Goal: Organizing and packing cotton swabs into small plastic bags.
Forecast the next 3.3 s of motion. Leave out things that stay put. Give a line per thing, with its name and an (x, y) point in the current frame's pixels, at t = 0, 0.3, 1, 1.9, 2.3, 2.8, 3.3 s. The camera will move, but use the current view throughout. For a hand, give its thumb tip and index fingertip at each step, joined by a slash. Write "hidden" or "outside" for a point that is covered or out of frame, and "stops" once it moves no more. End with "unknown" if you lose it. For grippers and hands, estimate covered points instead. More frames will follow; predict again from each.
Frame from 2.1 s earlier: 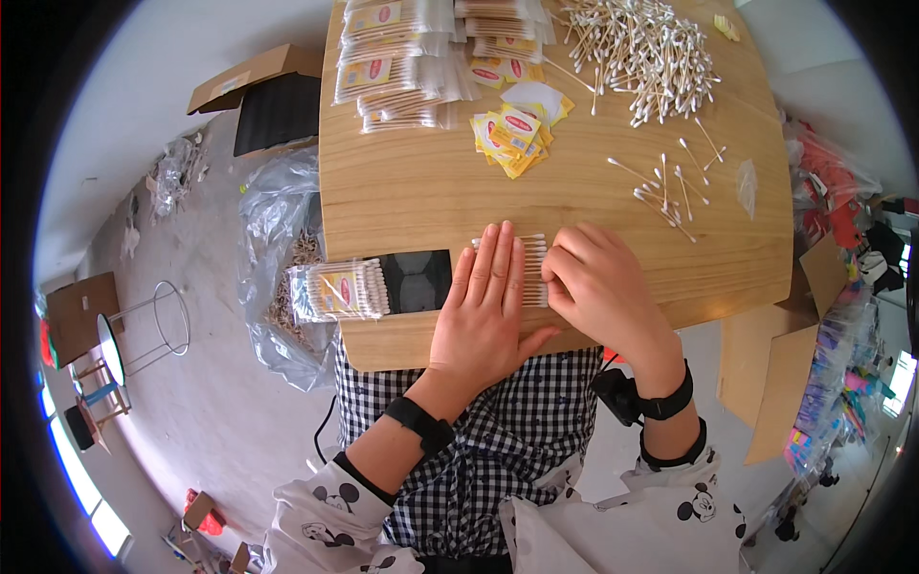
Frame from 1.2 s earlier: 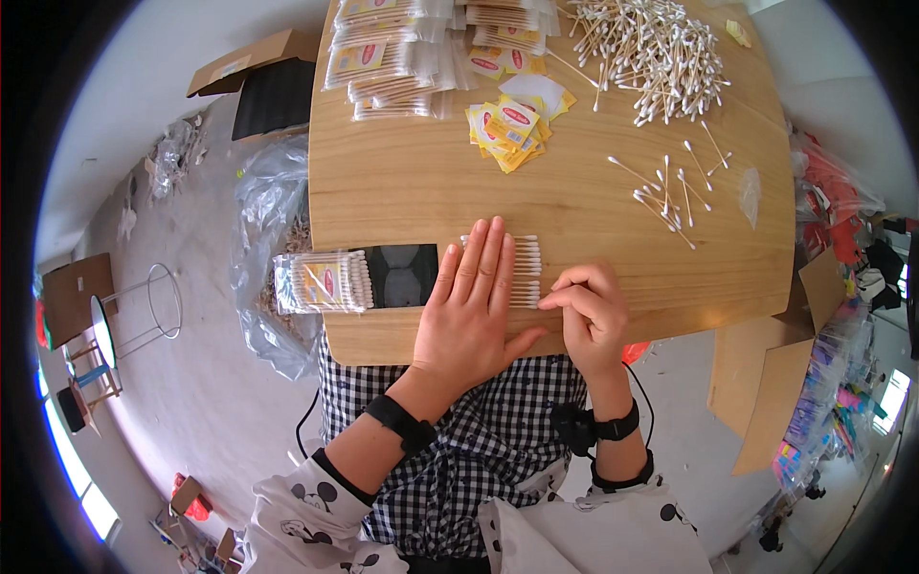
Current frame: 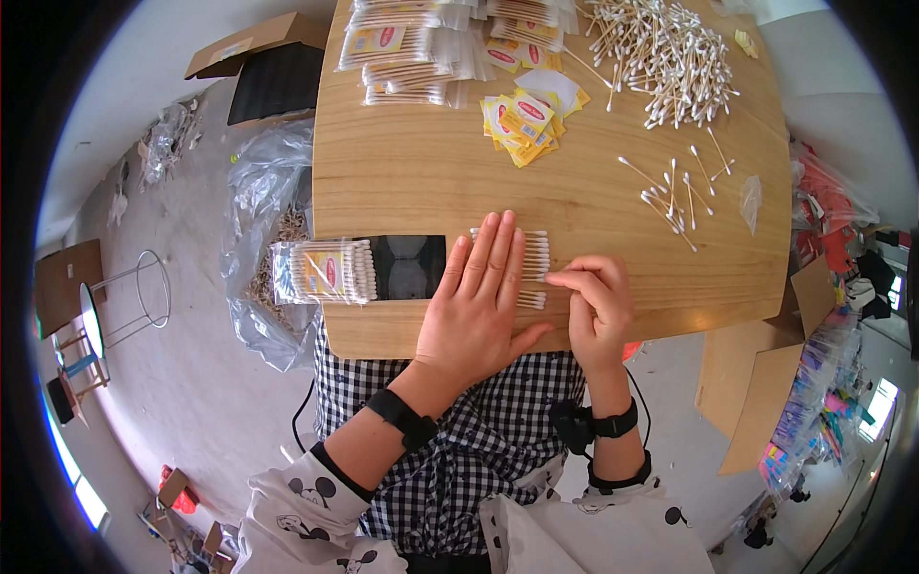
row of cotton swabs: (523, 267) (523, 267) (523, 269) (523, 273) (523, 275) (508, 288) (478, 282)
right hand: (573, 282)/(554, 281) (575, 287)/(554, 274) (577, 286)/(553, 260) (574, 253)/(554, 250) (570, 251)/(553, 244) (596, 225)/(604, 202) (498, 245)/(504, 184)

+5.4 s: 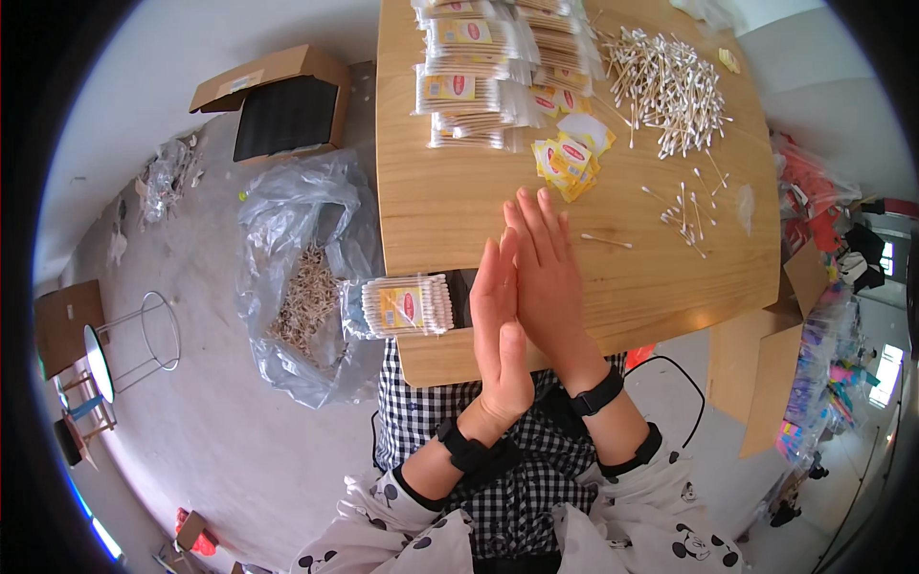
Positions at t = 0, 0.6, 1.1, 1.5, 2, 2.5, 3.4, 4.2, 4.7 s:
row of cotton swabs: hidden (532, 299) (528, 301) (509, 301) (503, 297) (478, 297) hidden hidden hidden
right hand: (509, 257)/(513, 201) (566, 274)/(600, 222) (537, 251)/(560, 201) (530, 250)/(535, 199) (521, 249)/(525, 196) (507, 251)/(500, 192) (465, 248)/(456, 194) unknown

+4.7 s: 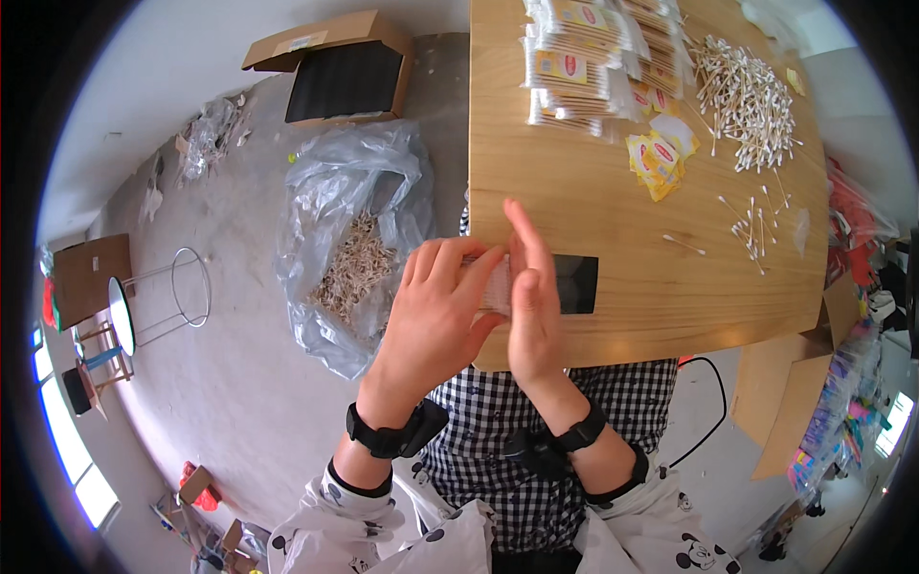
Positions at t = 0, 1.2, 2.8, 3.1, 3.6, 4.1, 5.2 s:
labelled plastic bag of cotton swabs: (490, 284) (634, 343) (625, 326) (628, 342) (619, 326) (626, 333) (620, 328)
left hand: (490, 315)/(499, 253) (657, 351)/(658, 329) (638, 325)/(653, 312) (637, 339)/(652, 322) (623, 337)/(642, 319) (632, 340)/(648, 320) (633, 333)/(631, 315)
right hand: (579, 261)/(533, 202) (686, 338)/(651, 306) (705, 320)/(639, 290) (710, 319)/(638, 298) (647, 336)/(646, 310) (660, 330)/(655, 321) (654, 327)/(654, 324)

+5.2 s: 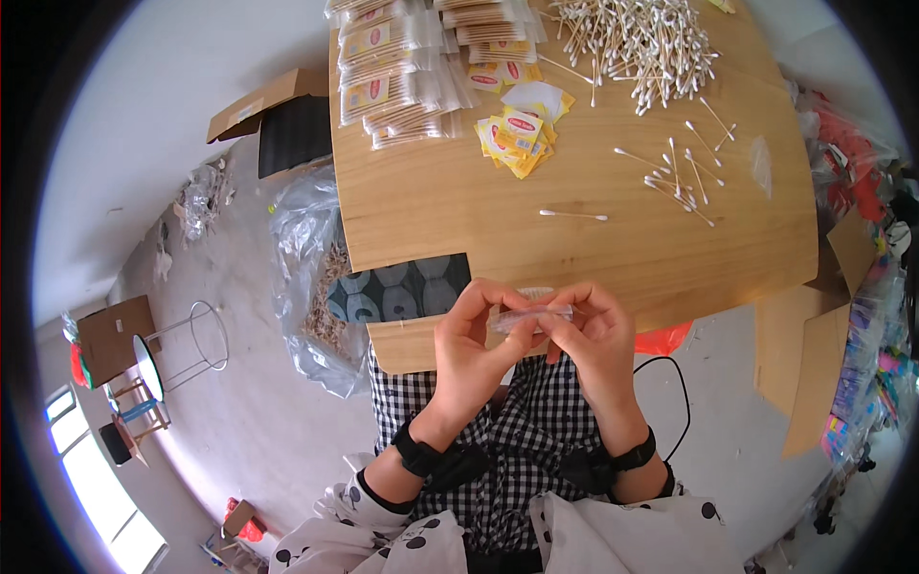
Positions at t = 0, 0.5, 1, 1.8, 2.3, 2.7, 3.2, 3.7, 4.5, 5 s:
labelled plastic bag of cotton swabs: (530, 317) (524, 306) (532, 305) (527, 314) (528, 312) (530, 311) (534, 318) (533, 306) (523, 400) (514, 493)
left hand: (529, 321)/(523, 302) (502, 316)/(513, 292) (507, 316)/(516, 301) (509, 322)/(518, 303) (510, 322)/(519, 297) (512, 319)/(519, 305) (515, 324)/(520, 313) (515, 310)/(517, 299) (499, 435)/(487, 392) (482, 489)/(483, 488)
right hand: (547, 311)/(551, 308) (553, 303)/(540, 289) (564, 313)/(555, 304) (550, 317)/(545, 296) (558, 312)/(544, 294) (549, 313)/(539, 303) (546, 317)/(540, 309) (544, 301)/(547, 299) (576, 405)/(578, 386) (560, 499)/(571, 498)

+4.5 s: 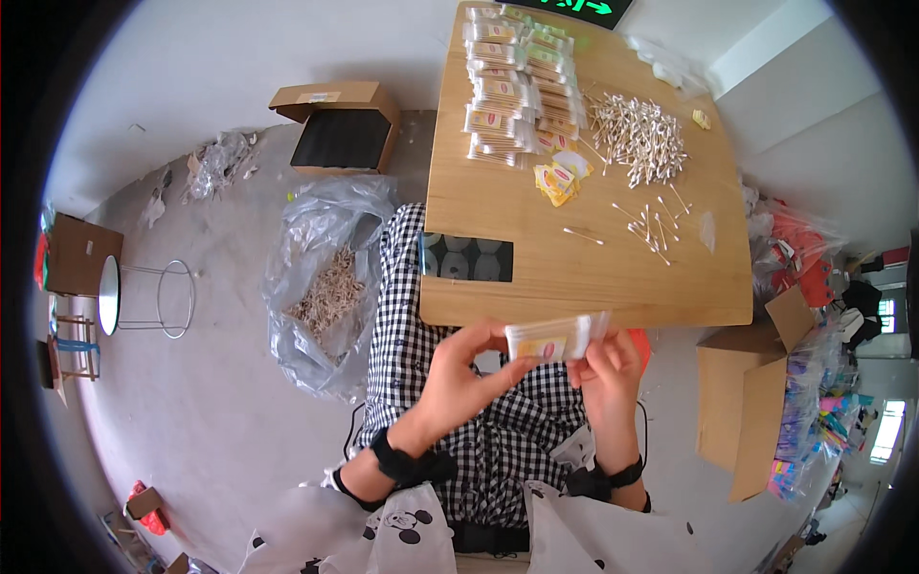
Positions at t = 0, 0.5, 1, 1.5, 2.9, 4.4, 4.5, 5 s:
labelled plastic bag of cotton swabs: (550, 340) (554, 398) (554, 399) (555, 399) (561, 409) (551, 417) (553, 398) (638, 245)
left hand: (528, 369)/(522, 332) (516, 410)/(534, 384) (530, 420)/(528, 381) (530, 414)/(526, 353) (521, 423)/(540, 385) (557, 438)/(569, 405) (545, 421)/(563, 392) (430, 278)/(423, 242)
right hand: (589, 345)/(588, 335) (590, 401)/(600, 396) (588, 403)/(598, 390) (593, 417)/(601, 405) (613, 420)/(615, 395) (557, 391)/(535, 374) (570, 373)/(552, 352) (644, 251)/(650, 224)

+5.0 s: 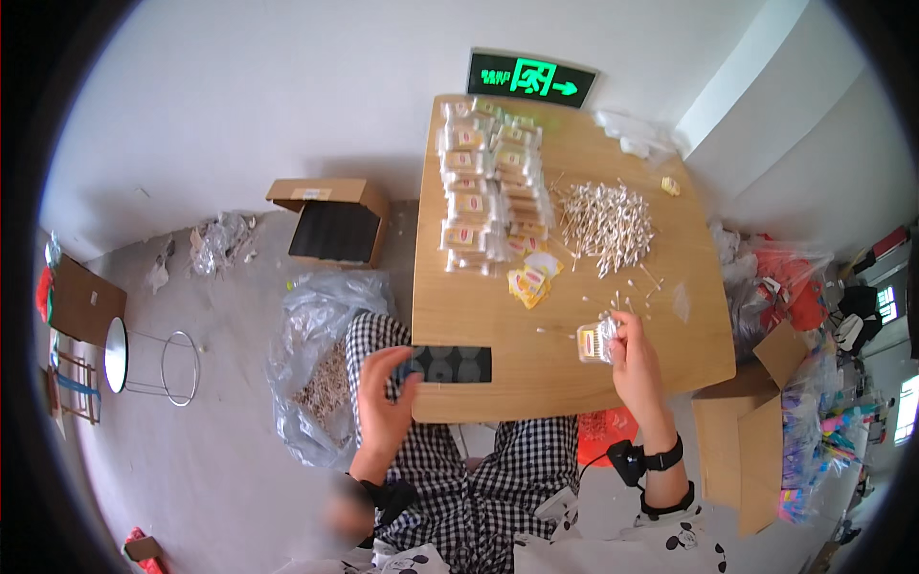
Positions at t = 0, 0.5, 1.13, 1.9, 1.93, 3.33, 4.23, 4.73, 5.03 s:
labelled plastic bag of cotton swabs: (599, 342) (530, 148) (509, 139) stops
small empty clear plastic bag: (681, 301) (681, 301) (681, 301) (496, 433) (494, 440) (456, 453) (469, 467) (452, 475) (367, 396)
left hand: (416, 385)/(408, 355) (374, 332)/(359, 320) (364, 330)/(357, 321) (479, 437)/(478, 423) (475, 438)/(476, 426) (458, 464)/(463, 459) (473, 508)/(467, 491) (472, 495)/(470, 453) (382, 397)/(364, 381)
right hand: (609, 342)/(612, 317) (549, 150)/(555, 134) (675, 262)/(680, 251) (506, 466)/(513, 452) (505, 468)/(514, 455) (472, 483)/(474, 450) (487, 464)/(491, 455) (462, 472)/(469, 461) (496, 461)/(507, 441)

